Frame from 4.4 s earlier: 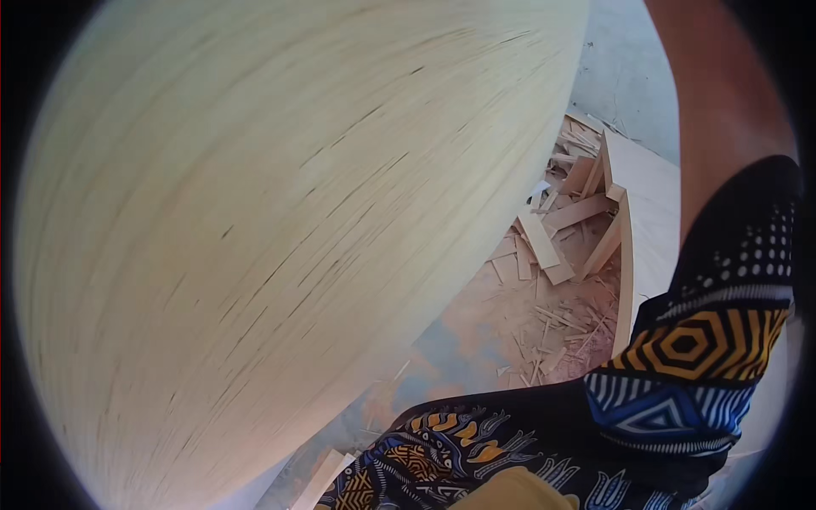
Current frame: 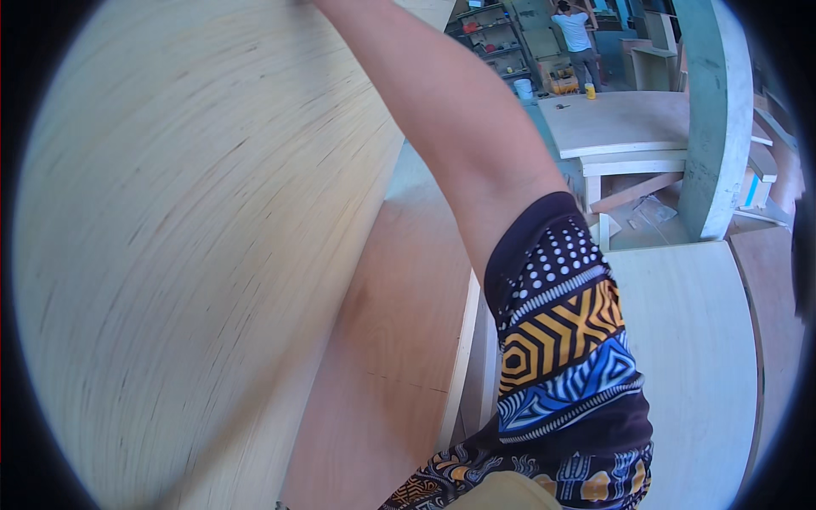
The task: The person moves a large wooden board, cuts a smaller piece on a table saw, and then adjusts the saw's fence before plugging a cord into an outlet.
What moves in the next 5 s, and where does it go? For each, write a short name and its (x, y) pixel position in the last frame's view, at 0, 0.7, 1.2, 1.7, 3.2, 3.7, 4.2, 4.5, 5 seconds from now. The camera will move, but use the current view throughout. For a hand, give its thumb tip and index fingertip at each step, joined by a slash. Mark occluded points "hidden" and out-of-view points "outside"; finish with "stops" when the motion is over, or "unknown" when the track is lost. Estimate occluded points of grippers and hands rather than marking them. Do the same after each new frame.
large wood-grain board: (191, 242) (269, 317) (370, 384) (402, 350) (455, 189) stops

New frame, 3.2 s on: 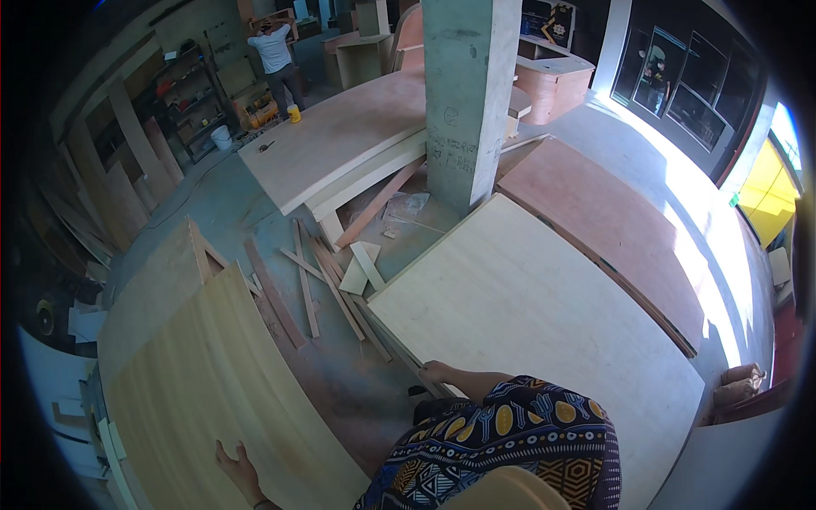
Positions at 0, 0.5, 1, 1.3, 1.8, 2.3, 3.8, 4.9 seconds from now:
left hand: (238, 450)/(217, 448) (240, 439)/(228, 446) (221, 410)/(209, 418) (210, 388)/(199, 398) (180, 307)/(170, 318) (181, 285)/(173, 303) (156, 242)/(152, 247) (125, 276)/(127, 276)
right hand: (417, 373)/(424, 374) (441, 347)/(447, 353) (346, 266)/(355, 271) (314, 257)/(323, 262) (264, 221)/(271, 223) (282, 195)/(291, 197) (207, 183)/(210, 184) (127, 260)/(130, 261)

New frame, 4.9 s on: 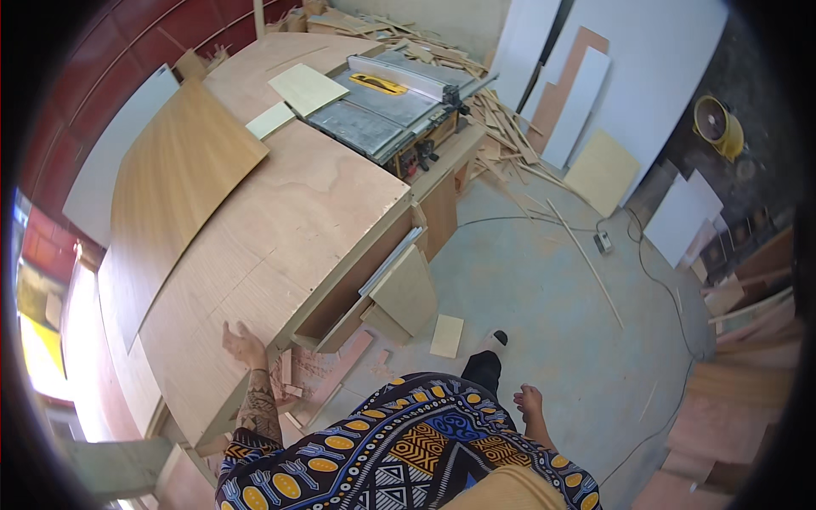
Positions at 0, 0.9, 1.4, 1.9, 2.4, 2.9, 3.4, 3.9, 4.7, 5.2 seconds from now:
long pale plywood offcut: (307, 88) (307, 88) (311, 84) (319, 63) (393, 5) (449, 53) stops
left hand: (241, 327)/(226, 326) (341, 139)/(325, 149) (318, 103)/(304, 118) (318, 69)/(318, 75) (402, 5)/(401, 13) (316, 87)/(304, 98) (293, 113)/(291, 128) (284, 119)/(288, 129) (299, 112)/(299, 113) (289, 110)/(293, 113)
right hand: (524, 385)/(521, 387) (477, 99)/(476, 96) (422, 73)/(429, 68) (419, 69)/(425, 67) (423, 75)/(425, 72) (427, 79)/(428, 76) (425, 81)/(427, 77) (421, 79)/(423, 76) (427, 82)/(430, 79) (425, 86)/(427, 83)

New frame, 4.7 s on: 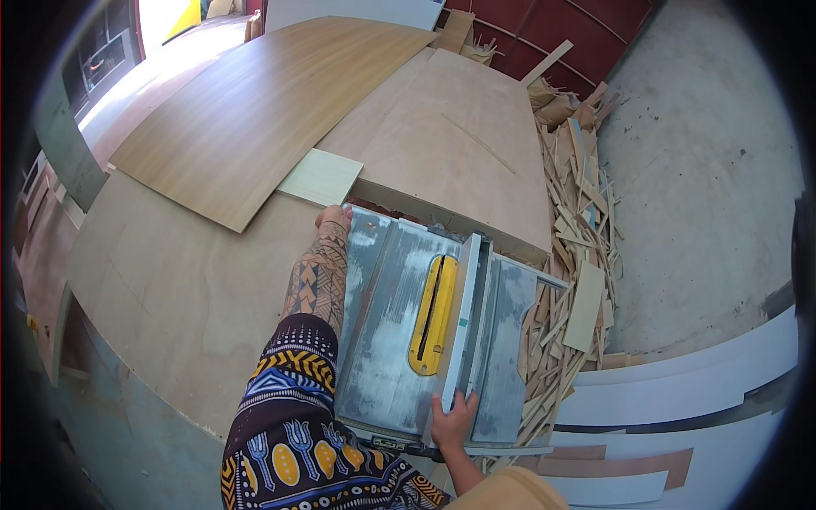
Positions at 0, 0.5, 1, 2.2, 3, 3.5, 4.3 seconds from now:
small pale plywood offcut: (320, 177) (301, 177) (498, 172) (566, 391) stops
metal table saw fence: (467, 325) (467, 325) (467, 325) (467, 325) (467, 325) (467, 325) (443, 326)
left hand: (333, 209)/(334, 208) (325, 194)/(329, 200) (523, 242)/(524, 241) (337, 509)/(336, 501) (405, 464)/(386, 462) (378, 468)/(366, 459) (430, 401)/(428, 389)
right hand: (437, 399)/(456, 392) (427, 399)/(446, 392) (435, 406)/(453, 402) (489, 433)/(475, 423) (479, 472)/(462, 473) (460, 491)/(451, 492) (505, 470)/(498, 468)

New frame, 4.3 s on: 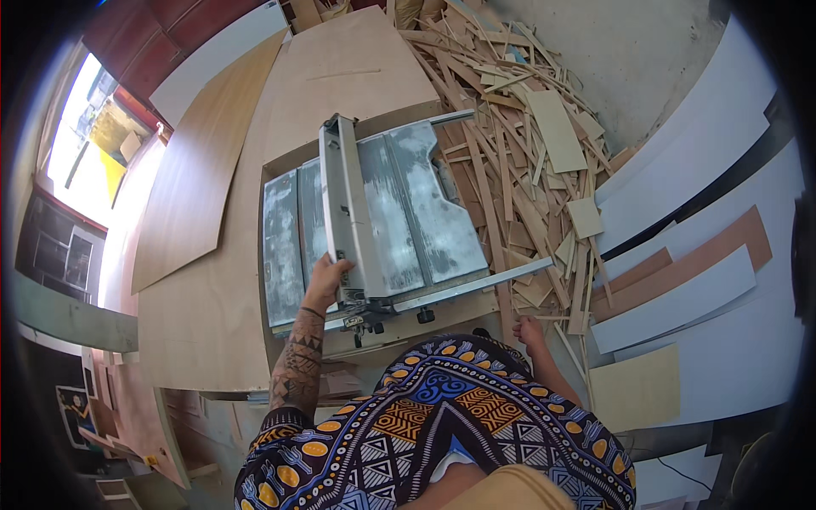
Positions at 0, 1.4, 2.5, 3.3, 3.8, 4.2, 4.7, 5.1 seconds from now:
metal table saw fence: (349, 210) (416, 174) (483, 183) (480, 182) (433, 177) (474, 187) (477, 191) (481, 184)
left hand: (346, 265)/(347, 258) (438, 214)/(429, 222) (403, 293)/(396, 277) (513, 243)/(484, 223) (451, 248)/(450, 231) (504, 246)/(480, 224) (471, 310)/(481, 262) (477, 300)/(474, 268)
right hand: (520, 319)/(515, 320) (502, 246)/(504, 233) (520, 264)/(525, 252) (514, 229)/(513, 230) (458, 243)/(475, 224) (508, 248)/(510, 239) (507, 232)/(506, 234) (552, 269)/(552, 265)

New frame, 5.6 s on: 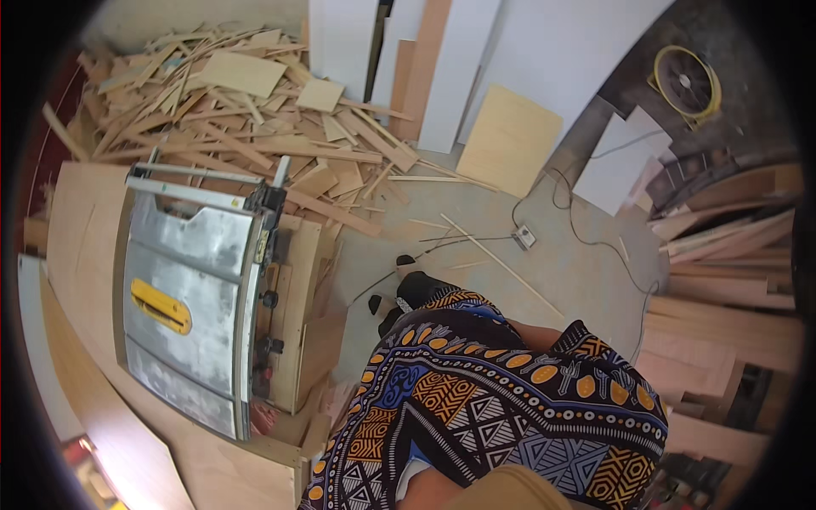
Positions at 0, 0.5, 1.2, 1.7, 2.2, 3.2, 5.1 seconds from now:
square plywood panel with white back: (510, 140) (510, 140) (510, 140) (510, 140) (517, 131) (556, 152) (559, 108)
left hand: (357, 385)/(350, 373) (337, 268)/(330, 266) (505, 175)/(496, 173) (512, 107)/(503, 103) (519, 83)/(509, 80) (555, 120)/(562, 121) (459, 233)/(442, 235)
right hand: (480, 329)/(482, 326) (518, 320)/(517, 317) (588, 255)/(582, 259) (574, 243)/(568, 249) (563, 265)/(555, 276) (570, 136)/(567, 139) (569, 298)/(570, 302)

